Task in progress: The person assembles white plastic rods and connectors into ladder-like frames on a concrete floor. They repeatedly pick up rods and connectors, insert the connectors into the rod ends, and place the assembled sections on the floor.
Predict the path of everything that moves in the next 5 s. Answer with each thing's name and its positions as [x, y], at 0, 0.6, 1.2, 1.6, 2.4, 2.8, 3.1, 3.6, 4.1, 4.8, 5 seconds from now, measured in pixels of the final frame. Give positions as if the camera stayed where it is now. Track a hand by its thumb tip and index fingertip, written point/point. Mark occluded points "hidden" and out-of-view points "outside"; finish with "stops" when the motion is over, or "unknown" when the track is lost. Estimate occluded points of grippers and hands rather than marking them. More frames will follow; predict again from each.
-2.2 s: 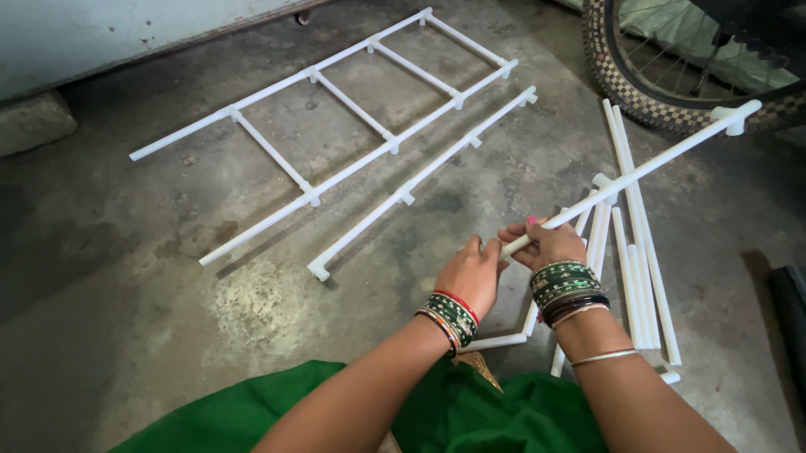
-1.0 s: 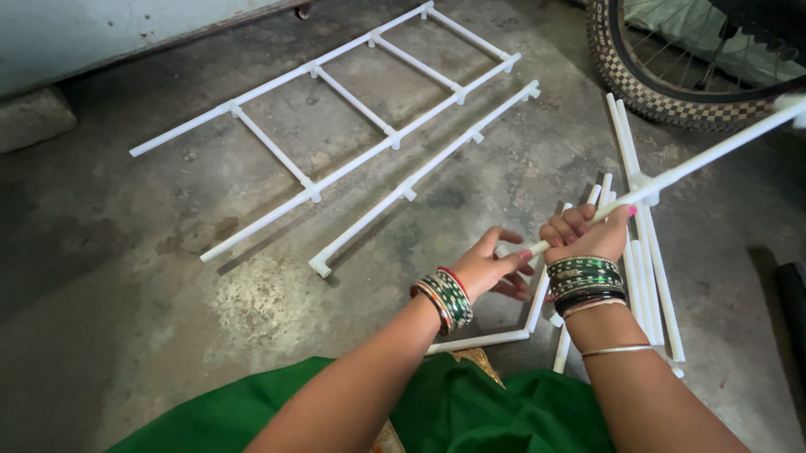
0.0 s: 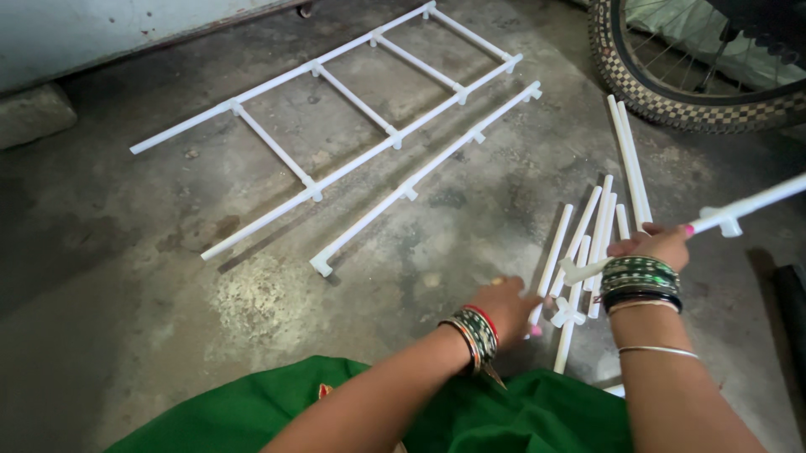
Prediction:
long white rod assembly with connectors: [720, 219] [682, 235] [702, 255] [694, 249] [688, 215] [671, 214] [690, 200] [694, 202] [699, 185] [641, 186] [643, 201]
white plastic connector: [570, 271] [557, 274] [569, 259] [574, 254] [563, 253] [556, 260] [564, 248] [558, 258] [559, 249] [525, 258] [517, 264]
short white plastic rod: [497, 324] [499, 313] [553, 276] [535, 281] [516, 283] [518, 284] [588, 272] [545, 292] [566, 268] [526, 274] hidden
short white plastic rod: [552, 262] [533, 245] [528, 239] stops
left hand: [531, 331]/[540, 303] [478, 316]/[477, 303] [530, 276]/[530, 268] [534, 282]/[542, 266] [529, 278]/[538, 269] [524, 279]/[528, 275] [535, 268]/[539, 267] [529, 281]/[534, 275] [539, 267]/[526, 274] [529, 273]/[522, 269] [522, 276]/[516, 276]
right hand: [689, 229]/[649, 226] [655, 238]/[623, 235] [684, 255]/[641, 245] [652, 249]/[624, 242] [641, 225]/[621, 233] [633, 226]/[609, 235] [649, 212]/[625, 221] [637, 222]/[612, 232] [646, 213]/[613, 218] [601, 212]/[574, 211] [658, 230]/[618, 215]

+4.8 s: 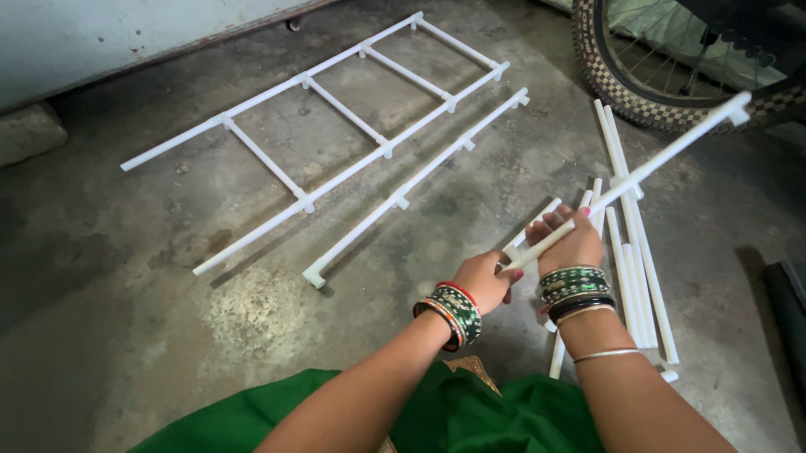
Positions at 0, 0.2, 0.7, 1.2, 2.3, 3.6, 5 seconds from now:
long white rod assembly with connectors: [626, 184] [628, 198] [644, 229] [640, 220] [632, 224] [643, 232] [639, 229]
white plastic connector: [516, 258] [508, 264] [509, 273] [505, 275] [507, 283] stops
short white plastic rod: [499, 272] hidden hidden hidden [485, 301] hidden [472, 301]
left hand: [519, 272]/[513, 269] [513, 275]/[508, 276] [512, 284]/[511, 287] [503, 282]/[501, 295] [511, 287]/[510, 303] [508, 292]/[504, 303] [504, 291]/[506, 297]
right hand: [589, 210]/[563, 210] [645, 226]/[606, 212] [672, 240]/[638, 227] [660, 231]/[631, 214] [664, 226]/[624, 217] [662, 225]/[639, 217] [661, 222]/[635, 214]

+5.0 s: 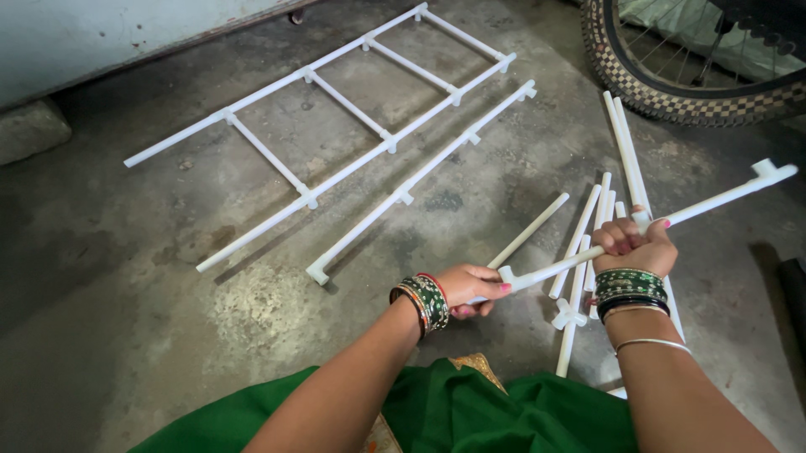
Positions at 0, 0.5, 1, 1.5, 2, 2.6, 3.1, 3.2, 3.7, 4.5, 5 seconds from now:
long white rod assembly with connectors: [646, 226] [655, 225] [594, 159] [583, 164] [579, 180] [554, 178] [559, 173] [552, 161] [547, 137] [551, 141] [555, 137]
white plastic connector: [510, 279] [517, 280] [512, 254] [527, 260] [539, 266] [517, 262] [525, 248] [521, 232] [520, 193] [532, 202] [548, 200]
short white plastic rod: [476, 299] [476, 305] [476, 310] [527, 328] [521, 325] [517, 296] [512, 267] [505, 266] [501, 236] [517, 249] [539, 244]
short white plastic rod: [521, 239] [521, 239] [520, 242] [519, 244] [493, 235] [455, 196] stops
white plastic multi-way connector: [568, 316] [568, 316] [568, 316] [568, 316] [568, 316] [568, 316] [564, 283] [563, 285] [557, 302] [549, 280] [537, 303]
left hand: [509, 289]/[511, 296] [522, 289]/[514, 300] [511, 266]/[522, 266] [487, 289]/[499, 276] [461, 267]/[457, 247] [506, 290]/[514, 277] [508, 305]/[515, 282] [505, 287]/[512, 267] [497, 238]/[502, 210] [511, 240]/[527, 231] [520, 253]/[529, 235]
right hand: [668, 219]/[642, 210] [678, 215]/[652, 207] [568, 210]/[549, 208] [569, 232]/[558, 223] [573, 240]/[569, 235] [613, 259]/[596, 261] [548, 284]/[576, 267] [548, 267]/[564, 264] [562, 285]/[545, 269] [560, 273]/[542, 259] [546, 303]/[536, 281]

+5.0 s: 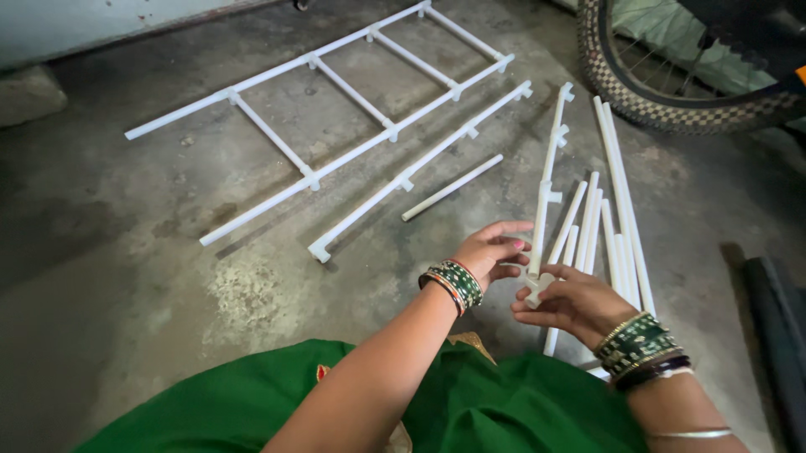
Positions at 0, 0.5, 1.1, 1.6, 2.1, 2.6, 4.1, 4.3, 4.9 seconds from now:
short white plastic rod: [538, 237] [529, 226] [528, 233] [524, 242] [526, 241] [529, 240] [523, 241] [520, 242] [525, 237]
white plastic multi-way connector: [538, 288] [524, 272] [524, 274] [501, 309] [502, 313] [501, 273] [501, 285] stops
left hand: [520, 244]/[528, 228] [525, 252]/[539, 242] [537, 285]/[538, 269] [492, 273]/[493, 269] [494, 335]/[508, 302] [508, 289]/[508, 272] [508, 293]/[507, 295] [511, 287]/[509, 294] [518, 275]/[516, 291]
right hand: [543, 292]/[533, 272] [534, 269]/[519, 255] [528, 250]/[524, 256] [524, 253]/[516, 252] [524, 254]/[521, 253] [525, 254]/[522, 252] [520, 253]/[518, 249] stops

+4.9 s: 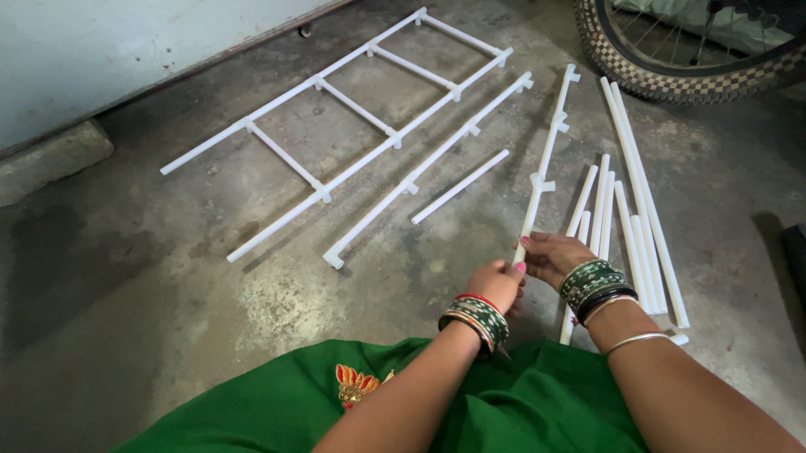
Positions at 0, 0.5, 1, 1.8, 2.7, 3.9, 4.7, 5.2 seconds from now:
long white rod assembly with connectors: [559, 121] [563, 122] [574, 131] [594, 136] [593, 137] [594, 138] [602, 141] [601, 139]
white plastic connector: [540, 184] [543, 186] [547, 191] [549, 198] [549, 203] [553, 202] [561, 208] [559, 208]
short white plastic rod: [528, 226] [528, 228] [526, 232] [520, 239] [521, 249] [538, 228] [545, 233] [543, 232]
left hand: [521, 264]/[522, 280] [525, 269]/[502, 265] [520, 272]/[501, 271] [502, 275]/[491, 282] [500, 290]/[490, 277] [508, 279]/[504, 272] [505, 294]/[508, 283] [504, 295]/[497, 281]
right hand: [527, 239]/[521, 236] [524, 239]/[521, 242] [520, 243]/[521, 248] [526, 224]/[523, 224] [522, 230]/[516, 241] [529, 230]/[527, 240] [537, 229]/[536, 247] [532, 231]/[532, 246]

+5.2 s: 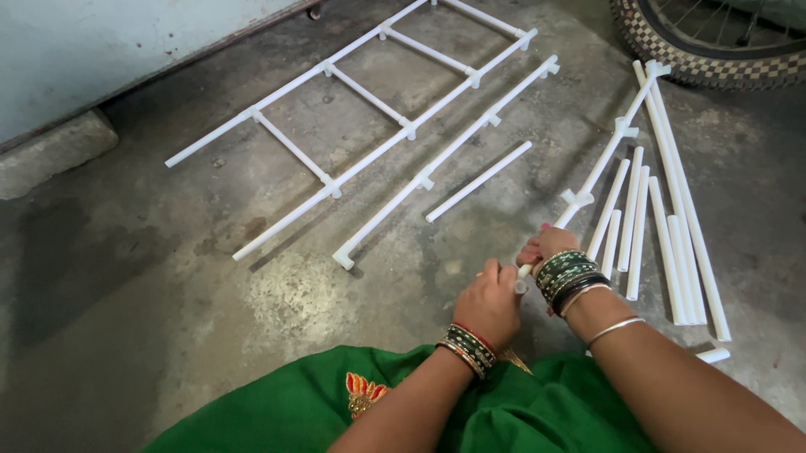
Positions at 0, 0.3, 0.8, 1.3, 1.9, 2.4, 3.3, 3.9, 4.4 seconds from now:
long white rod assembly with connectors: [623, 127] [622, 130] [621, 130] [622, 131] [616, 130] [606, 134] stops
white plastic connector: [577, 200] [576, 203] [578, 200] [579, 205] [571, 202] [550, 207] stops
short white plastic rod: [559, 225] [560, 228] [560, 228] [561, 231] [541, 242] [525, 239] [527, 243] [527, 243] [520, 243]
white plastic multi-way connector: [519, 286] [519, 282] [508, 281] [519, 284] [513, 281] [475, 287] [481, 290] [481, 290] [482, 278]
short white plastic rod: [683, 269] [683, 269] [683, 269] [683, 269] [683, 269] [683, 269] [643, 270] [482, 241] [437, 279]
left hand: [519, 294]/[512, 279] [526, 289]/[509, 281] [523, 279]/[517, 293] [529, 288]/[516, 286] [527, 281]/[509, 263] [552, 298]/[545, 273] [550, 290]/[544, 271] [492, 229]/[492, 233] [445, 273]/[442, 272]
right hand: [548, 224]/[548, 239] [548, 223]/[550, 241] [549, 232]/[550, 240] [551, 225]/[552, 241] [549, 231]/[539, 240] [597, 241]/[595, 248] [624, 283]/[649, 298] [494, 252]/[494, 262] [512, 253]/[510, 254]

